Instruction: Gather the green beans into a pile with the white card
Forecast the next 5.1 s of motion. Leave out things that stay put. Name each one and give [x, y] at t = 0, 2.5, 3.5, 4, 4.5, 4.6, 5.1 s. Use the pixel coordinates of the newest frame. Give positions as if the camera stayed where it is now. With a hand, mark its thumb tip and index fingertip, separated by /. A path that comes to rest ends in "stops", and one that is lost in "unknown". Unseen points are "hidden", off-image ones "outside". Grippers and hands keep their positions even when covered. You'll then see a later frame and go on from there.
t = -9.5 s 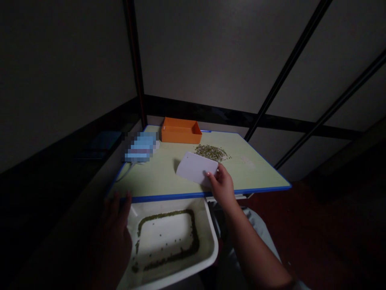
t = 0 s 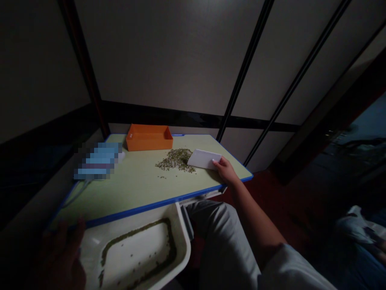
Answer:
white card: [204, 160] [197, 157] [208, 164] [200, 168] [202, 164] [204, 164] [200, 168]
right hand: [211, 161]/[210, 159] [204, 160]/[204, 160] [215, 166]/[213, 166] [205, 176]/[202, 175] [208, 171]/[206, 169] [211, 169]/[210, 168] [207, 172]/[208, 175]

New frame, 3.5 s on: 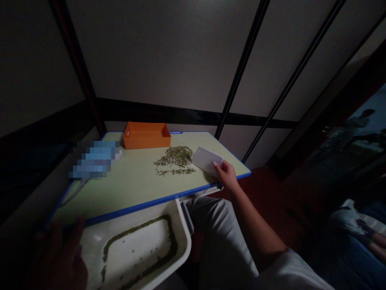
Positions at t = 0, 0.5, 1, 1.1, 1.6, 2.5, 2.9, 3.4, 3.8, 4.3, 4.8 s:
white card: [207, 161] [198, 165] [200, 161] [203, 161] [199, 165] [193, 169] [184, 168] [183, 167] [198, 166] [197, 172] [194, 175]
pile of green beans: [177, 159] [175, 159] [175, 160] [174, 160] [172, 160] [172, 160] [169, 162] [168, 162] [172, 163] stops
right hand: [213, 163]/[211, 163] [204, 173]/[201, 172] [206, 168]/[205, 166] [210, 165]/[209, 165] [206, 169]/[206, 171] [198, 175]/[204, 162] [189, 176]/[197, 162] [189, 173]/[196, 161] [207, 167]/[213, 157] [207, 171]/[209, 160] [204, 173]/[207, 162]

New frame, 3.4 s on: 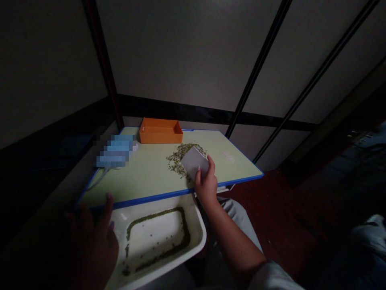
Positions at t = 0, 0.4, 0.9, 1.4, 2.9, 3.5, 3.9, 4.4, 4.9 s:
white card: [195, 163] [209, 163] [208, 169] [205, 172] [203, 172] [191, 177] [186, 178] [201, 168] [212, 163]
pile of green beans: [180, 157] [183, 158] [185, 158] [185, 158] [184, 156] [188, 154] [188, 153] [183, 155] [184, 157]
right hand: [200, 169]/[208, 158] [219, 165]/[225, 155] [218, 168]/[221, 158] [216, 170]/[218, 160] [214, 171]/[218, 161] [203, 175]/[206, 163] [197, 176]/[201, 163] [213, 168]/[217, 157] [221, 165]/[224, 153]

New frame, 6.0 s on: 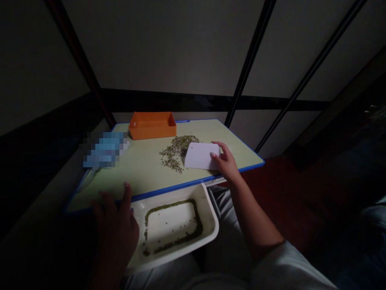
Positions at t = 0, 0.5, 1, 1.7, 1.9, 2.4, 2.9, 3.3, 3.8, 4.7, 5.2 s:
white card: [201, 155] [200, 162] [202, 157] [198, 158] [199, 158] [200, 161] [202, 161] [197, 166] [199, 158] [201, 159] [203, 158]
white plastic tub: [171, 225] [185, 215] [178, 207] [176, 218] stops
left hand: [132, 210]/[127, 187] [147, 201]/[143, 183] [148, 213]/[148, 181] [135, 219]/[146, 186] [140, 213]/[143, 187] [143, 211]/[148, 187] [146, 210]/[149, 187] [145, 213]/[149, 188] [148, 211]/[148, 188] stops
right hand: [211, 155]/[212, 144] [210, 158]/[207, 147] [211, 154]/[210, 145] [208, 155]/[207, 145] [208, 155]/[206, 145] [209, 157]/[207, 147] [211, 158]/[209, 147] [207, 161]/[204, 149] [209, 154]/[208, 143] stops

